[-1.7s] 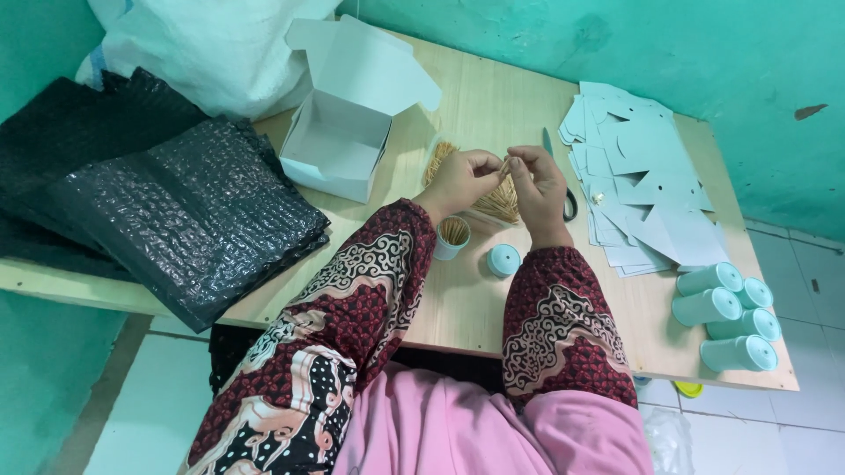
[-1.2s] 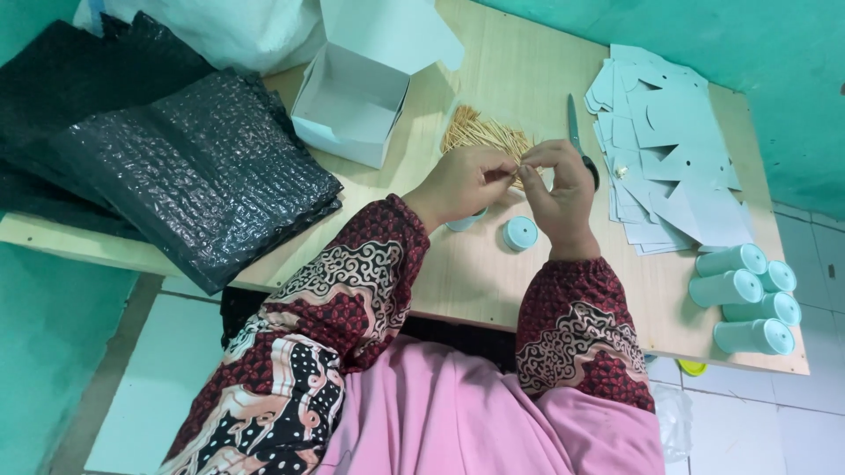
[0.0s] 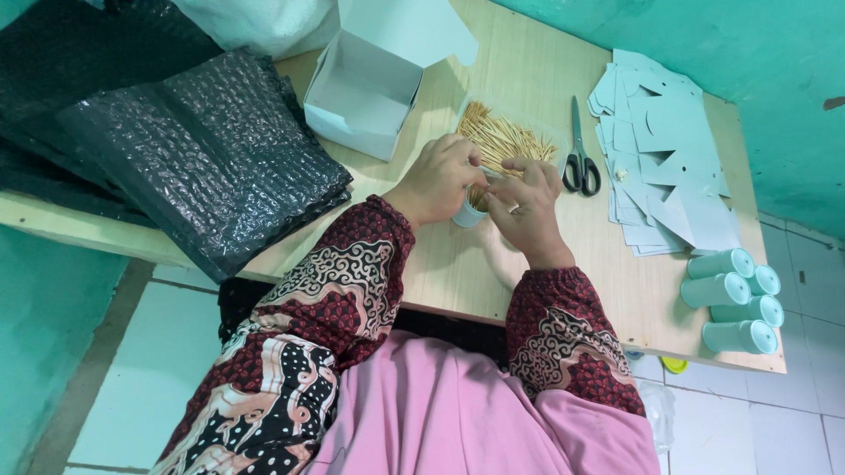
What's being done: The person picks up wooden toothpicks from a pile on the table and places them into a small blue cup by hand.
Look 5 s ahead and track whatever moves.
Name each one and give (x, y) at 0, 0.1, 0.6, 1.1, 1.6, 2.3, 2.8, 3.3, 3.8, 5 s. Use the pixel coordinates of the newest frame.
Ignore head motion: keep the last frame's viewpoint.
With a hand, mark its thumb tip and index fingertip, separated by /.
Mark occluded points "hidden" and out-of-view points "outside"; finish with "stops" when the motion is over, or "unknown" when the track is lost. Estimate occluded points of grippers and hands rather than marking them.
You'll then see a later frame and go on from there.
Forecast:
left hand: (459, 176)/(481, 189) (460, 176)/(480, 188) (461, 177)/(478, 191) (498, 141)/(521, 143) (504, 132)/(521, 135) (505, 120)/(521, 114) (524, 112)/(523, 97) (530, 108)/(531, 115) (535, 111)/(536, 114) (533, 123)/(533, 124)
right hand: (487, 193)/(491, 192) (486, 195)/(488, 191) (504, 190)/(491, 194) (530, 146)/(525, 140) (513, 150)/(513, 141) (519, 147)/(521, 144) (540, 129)/(539, 127) (525, 134)/(527, 129) (529, 127)/(524, 130) (510, 155)/(543, 91)

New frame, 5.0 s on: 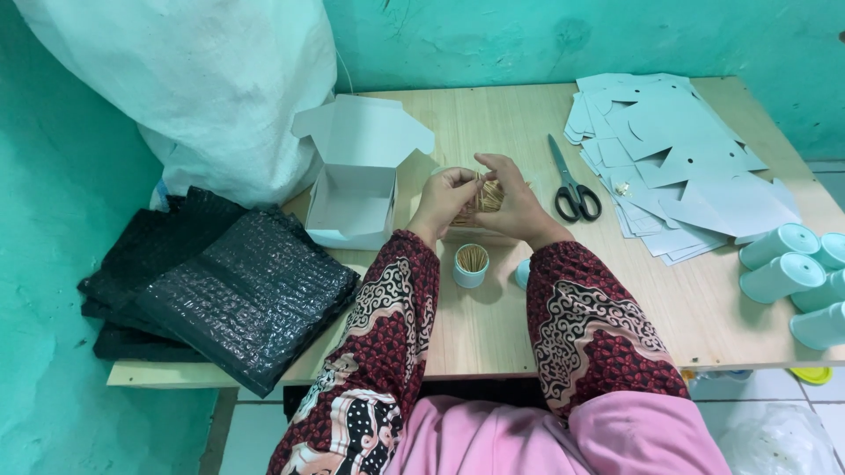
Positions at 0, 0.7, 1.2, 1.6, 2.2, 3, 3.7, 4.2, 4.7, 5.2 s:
small bunch of wooden toothpicks: (478, 189) (478, 187) (475, 182) (473, 182) (480, 187) (478, 184) (491, 191) (495, 190) (486, 224) (475, 255)
left hand: (480, 183)/(482, 183) (478, 181)/(482, 178) (476, 178)/(480, 175) (472, 178)/(475, 174) (481, 182)/(484, 178) (478, 181)/(482, 180) (492, 192)/(497, 192) (501, 193)/(502, 190) (491, 229)/(494, 226) (478, 259)/(483, 251)
right hand: (471, 216)/(476, 155) (488, 211)/(488, 207) (493, 206)/(490, 206) (495, 190)/(491, 189) (487, 194)/(485, 191) (507, 180)/(506, 175) (493, 186)/(491, 184) (493, 183)/(492, 181) (487, 221)/(484, 210) (477, 251)/(476, 245)

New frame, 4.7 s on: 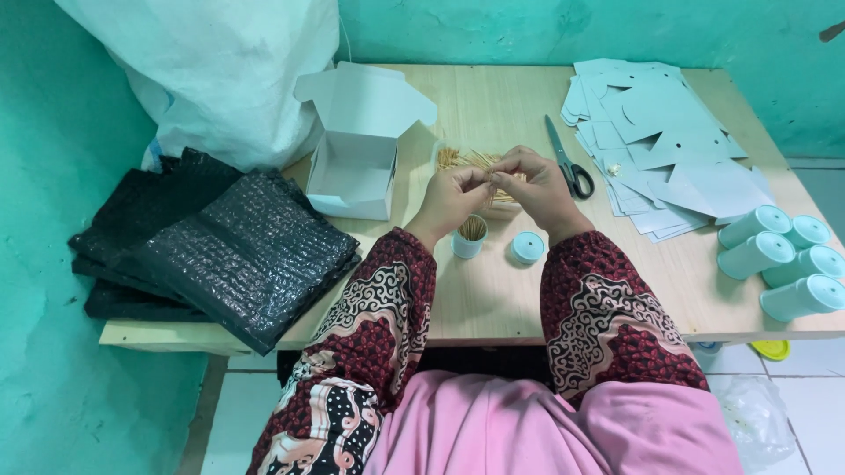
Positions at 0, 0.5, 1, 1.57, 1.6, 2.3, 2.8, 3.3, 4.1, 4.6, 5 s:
small bunch of wooden toothpicks: (490, 182) (478, 212) (470, 223) (467, 225) (467, 225) hidden hidden hidden hidden hidden hidden
small bunch of wooden toothpicks: hidden hidden hidden hidden hidden hidden hidden hidden (500, 166) (482, 153) (472, 143)
left hand: (494, 187)/(497, 185) (480, 216)/(485, 209) (452, 224)/(467, 220) (447, 221)/(465, 216) (446, 220)/(465, 215) (444, 218)/(465, 215) (446, 218)/(467, 213) (452, 208)/(470, 204) (494, 161)/(500, 156) (481, 149)/(485, 148) (469, 138)/(472, 138)
right hand: (491, 179)/(489, 168) (479, 208)/(479, 202) (474, 218)/(473, 211) (473, 223)/(473, 215) (473, 223)/(473, 215) (489, 217)/(475, 213) (493, 214)/(476, 207) (506, 203)/(490, 195) (497, 174)/(498, 172) (492, 184)/(491, 180) (494, 169)/(490, 167)

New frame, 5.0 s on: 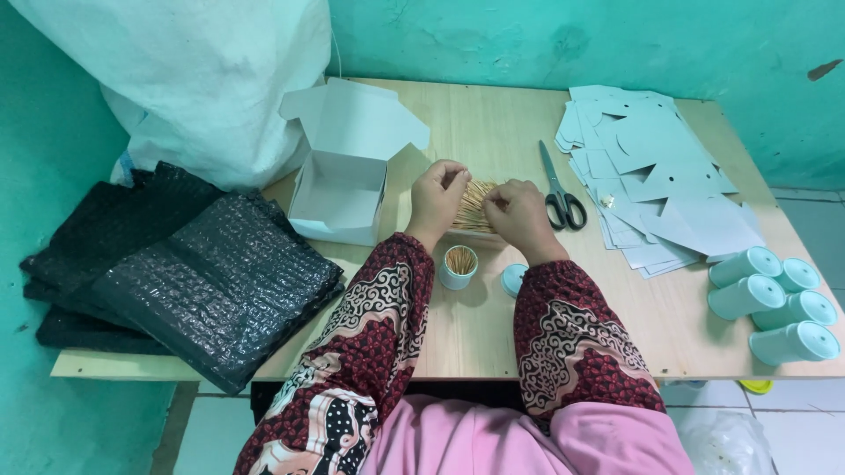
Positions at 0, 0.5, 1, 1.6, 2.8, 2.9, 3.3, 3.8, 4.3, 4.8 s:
small bunch of wooden toothpicks: (467, 178) (486, 190) (488, 194) (482, 189) (481, 191) (481, 192) (476, 187) (482, 188) (490, 203) (484, 201)
left hand: (465, 173)/(467, 172) (481, 189)/(486, 186) (486, 193)/(492, 189) (479, 184)/(482, 182) (480, 182)/(483, 181) (481, 182)/(482, 181) (476, 178)/(478, 178) (481, 184)/(483, 184) (489, 199)/(494, 193) (488, 195)/(492, 191)
right hand: (488, 204)/(485, 202) (497, 194)/(495, 193) (492, 198)/(486, 191) (490, 198)/(486, 193) (487, 205)/(482, 198) (485, 206)/(480, 202) (483, 214)/(482, 209) (494, 198)/(500, 178) (487, 209)/(500, 202) (479, 217)/(500, 166)

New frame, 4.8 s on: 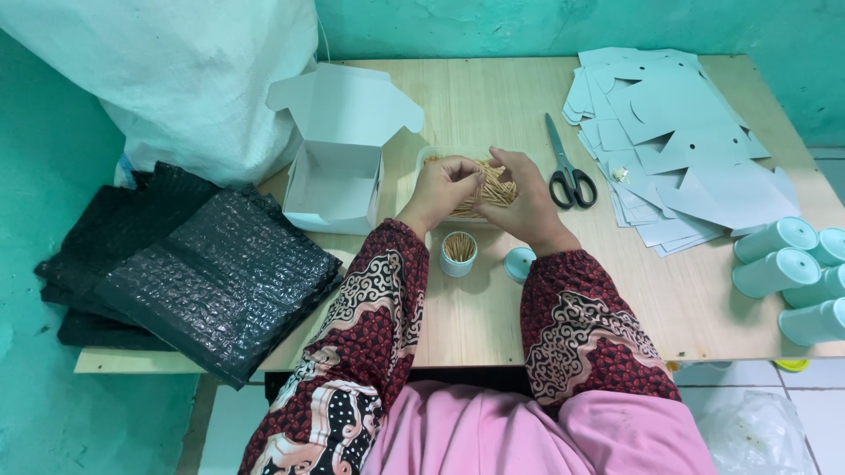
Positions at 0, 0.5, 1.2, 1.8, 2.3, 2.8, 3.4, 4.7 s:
small bunch of wooden toothpicks: (479, 183) (480, 186) (489, 190) (471, 240) (464, 250) (459, 253) hidden hidden
left hand: (484, 177)/(488, 173) (485, 174)/(486, 175) (489, 193)/(497, 187) (473, 241)/(480, 236) (448, 246)/(461, 246) (440, 244)/(456, 247) (448, 210)/(456, 215) (447, 151)/(452, 140)
right hand: (475, 201)/(493, 146) (470, 210)/(480, 157) (488, 188)/(488, 177) (476, 232)/(473, 233) (469, 244)/(467, 242) (466, 250)/(466, 247) (484, 206)/(477, 204) (482, 178)/(478, 178)

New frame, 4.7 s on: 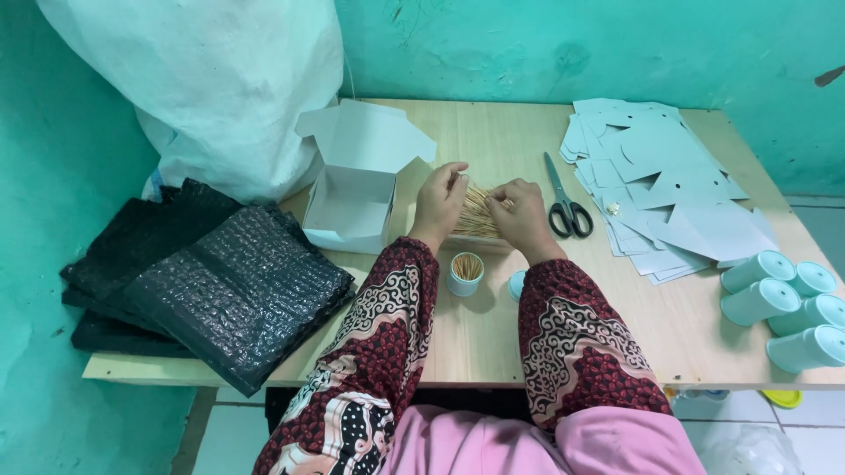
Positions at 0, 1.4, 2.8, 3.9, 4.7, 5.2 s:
small bunch of wooden toothpicks: hidden (485, 194) (471, 182) (487, 185) stops
left hand: (462, 175)/(466, 166) (483, 194)/(486, 194) (471, 183)/(472, 184) (484, 187)/(489, 187) stops
right hand: (491, 201)/(488, 201) (506, 190)/(492, 175) (488, 211)/(485, 206) (492, 190)/(492, 183) (489, 195)/(487, 184) (501, 187)/(497, 185)

